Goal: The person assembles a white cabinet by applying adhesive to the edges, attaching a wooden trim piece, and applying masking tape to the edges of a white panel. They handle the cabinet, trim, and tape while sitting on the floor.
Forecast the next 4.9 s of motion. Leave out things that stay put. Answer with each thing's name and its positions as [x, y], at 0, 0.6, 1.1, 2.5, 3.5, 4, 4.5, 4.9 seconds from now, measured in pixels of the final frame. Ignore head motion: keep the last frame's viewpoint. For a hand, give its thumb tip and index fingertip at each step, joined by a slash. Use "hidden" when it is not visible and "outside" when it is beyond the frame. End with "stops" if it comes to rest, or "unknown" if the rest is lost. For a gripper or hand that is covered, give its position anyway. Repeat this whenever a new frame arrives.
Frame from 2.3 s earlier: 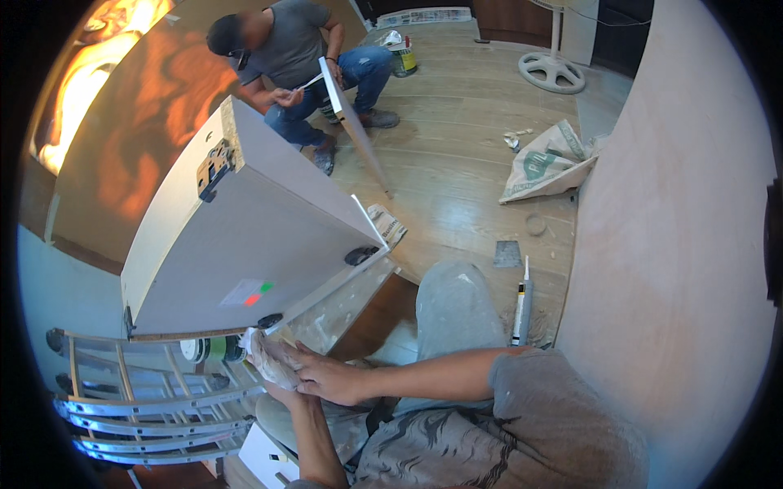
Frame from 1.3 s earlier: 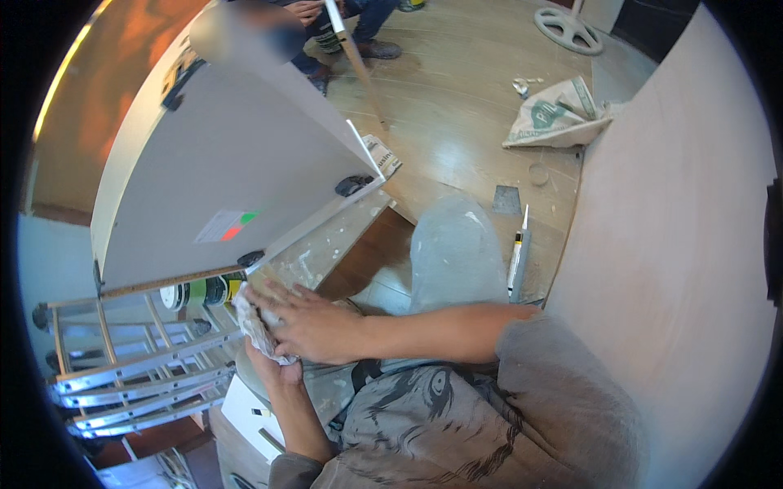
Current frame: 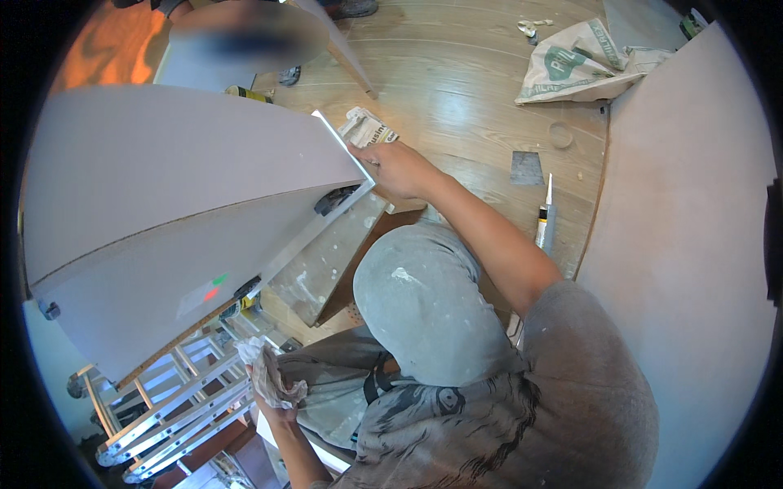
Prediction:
crumpled white rag: [270, 374] [273, 382] [233, 379] [270, 362] [283, 338] [294, 323] [583, 133] hidden
left hand: [304, 381]/[268, 354] [291, 378]/[267, 357] [238, 381]/[241, 358] [292, 378]/[296, 372] [271, 320]/[279, 293] [281, 339]/[280, 321] [204, 386]/[203, 380] [119, 401]/[106, 375]
right hand: [369, 165]/[349, 152] [421, 185]/[395, 173] [295, 414]/[279, 400] [285, 380]/[269, 344] [301, 351]/[289, 334] [284, 305]/[278, 284] [554, 110]/[564, 95] [517, 138]/[520, 128]

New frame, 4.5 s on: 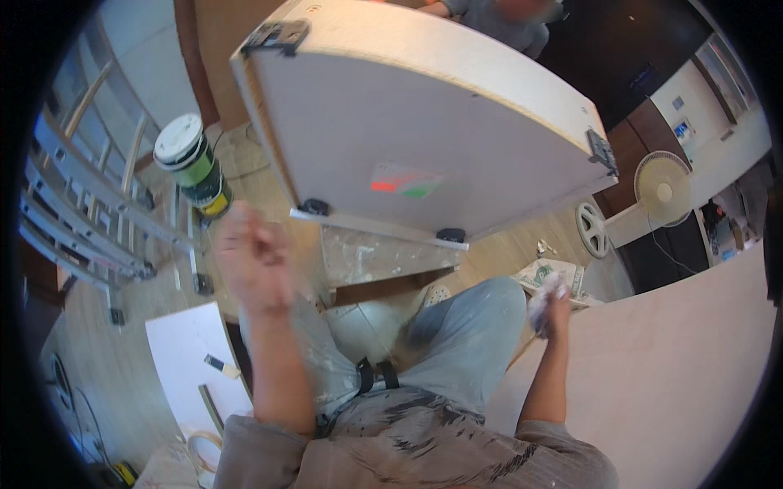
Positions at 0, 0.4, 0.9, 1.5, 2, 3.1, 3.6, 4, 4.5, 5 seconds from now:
white drawer with bar handle: [416, 128] [416, 128] [394, 135] [389, 143] [392, 218] [394, 279] [426, 133] [407, 112] [383, 135] [373, 144]
left hand: [211, 217]/[219, 212] [144, 45]/[173, 18] [236, 107]/[235, 103] [227, 109]/[224, 113] [192, 99]/[191, 97] [209, 290]/[209, 260] [182, 103]/[197, 92] [249, 110]/[256, 114] [245, 172]/[251, 177] [250, 174]/[258, 178]
right hand: [543, 284]/[547, 282] [508, 287]/[506, 285] [491, 182]/[476, 185] [485, 189]/[465, 197] [514, 220]/[483, 228] [549, 295]/[527, 254] [590, 188]/[610, 161] [568, 155]/[579, 152] [516, 178]/[530, 177] [506, 189]/[523, 183]

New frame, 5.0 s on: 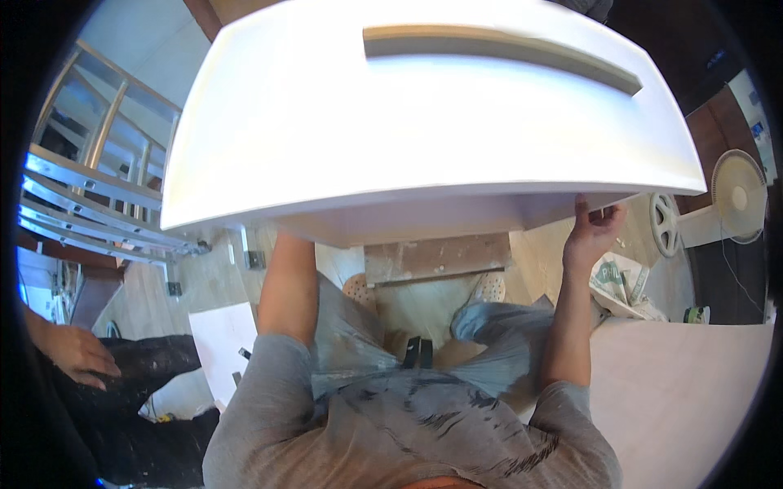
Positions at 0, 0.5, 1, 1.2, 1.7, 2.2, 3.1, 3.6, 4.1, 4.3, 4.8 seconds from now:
white drawer with bar handle: [428, 128] [453, 123] [477, 137] [506, 148] [580, 142] [687, 221] [616, 211] [612, 218] [620, 203] [623, 214] [607, 204]
left hand: [301, 159]/[313, 159] [170, 171]/[180, 148] [308, 227]/[354, 164] [249, 163]/[335, 77] [200, 117]/outside unknown
right hand: [581, 196]/[601, 190] [600, 209]/[622, 195] [560, 136]/[502, 100] [597, 130]/[517, 58] [671, 151]/[602, 45] [747, 250]/[760, 177] [638, 249]/[639, 227] [629, 237]/[630, 219] [641, 206]/[644, 192] [636, 200]/[637, 188] [619, 202]/[618, 189]

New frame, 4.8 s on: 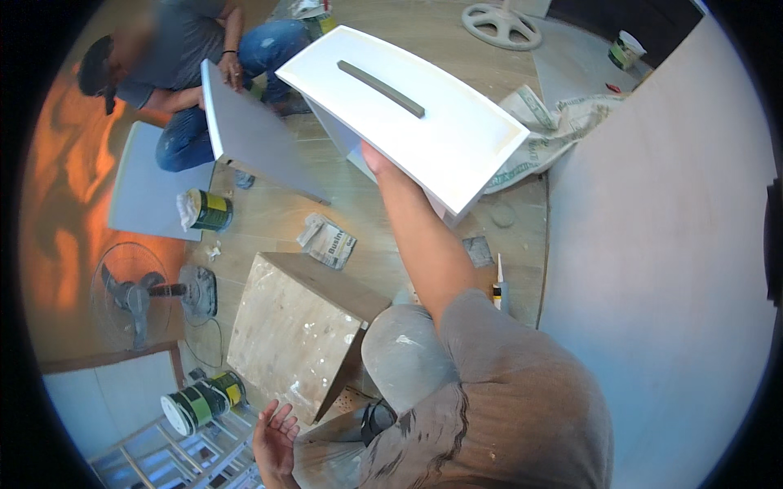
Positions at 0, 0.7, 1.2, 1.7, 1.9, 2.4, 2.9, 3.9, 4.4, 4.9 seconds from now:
left hand: [257, 414]/[273, 404] [272, 457]/[275, 457] [210, 388]/[232, 390] [257, 357]/[264, 350] [244, 343]/[255, 338] [240, 338]/[253, 348] [231, 336]/[257, 354] [193, 360]/[209, 332] [247, 432]/[242, 375] [230, 446]/[231, 402]
right hand: [397, 109]/[385, 98] [364, 161]/[354, 159] [243, 392]/[249, 383] [276, 373]/[271, 363] [266, 365]/[256, 338] [271, 381]/[260, 338] [279, 397]/[262, 354] [264, 429]/[239, 380] [258, 425]/[245, 366] [317, 452]/[280, 440]

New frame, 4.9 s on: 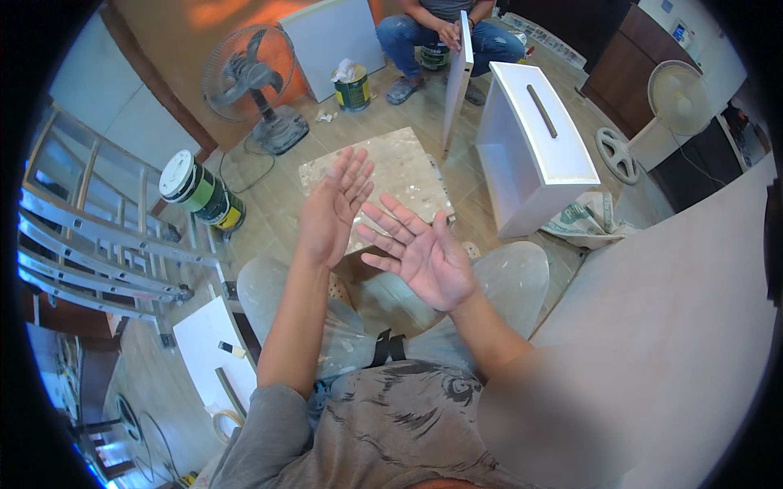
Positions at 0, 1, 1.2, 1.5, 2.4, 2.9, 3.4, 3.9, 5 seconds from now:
left hand: [327, 165]/[353, 153] [372, 215]/[379, 214] [365, 207]/[378, 222] [340, 189]/[346, 225] [305, 134]/[306, 154] [302, 139]/[302, 161] [306, 140]/[305, 161] stops
right hand: [444, 209]/[381, 200] [388, 246]/[373, 188] [388, 255]/[368, 201] [407, 247]/[373, 211] [421, 188]/[425, 190] [410, 205]/[409, 199] [413, 212]/[409, 203] stops

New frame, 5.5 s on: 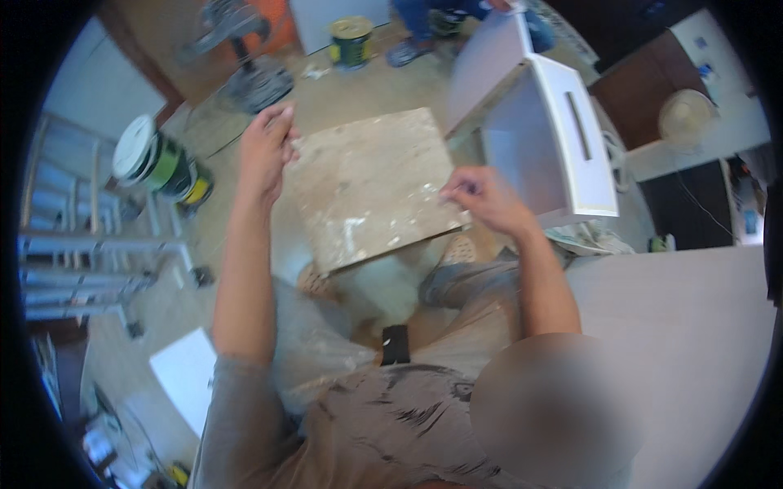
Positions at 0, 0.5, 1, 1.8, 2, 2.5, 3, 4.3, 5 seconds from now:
roll of masking tape: [234, 460] [234, 460] [234, 460] [301, 404] [458, 280] [451, 144] [413, 145] [386, 146] [396, 139]
left hand: [289, 106]/[295, 118] [299, 247]/[280, 237] [218, 437]/[202, 442] [309, 434]/[292, 422] [450, 333]/[443, 322] [431, 168]/[417, 158] [406, 141]/[404, 149] [542, 321]/[532, 320] [544, 336]/[531, 331]
right hand: [447, 194]/[449, 197] [531, 221]/[526, 204] [518, 292]/[511, 280] [478, 379]/[466, 351] [482, 335]/[467, 292] [444, 189]/[439, 179] [419, 176]/[421, 172] [386, 180]/[380, 172] [395, 170]/[389, 160]

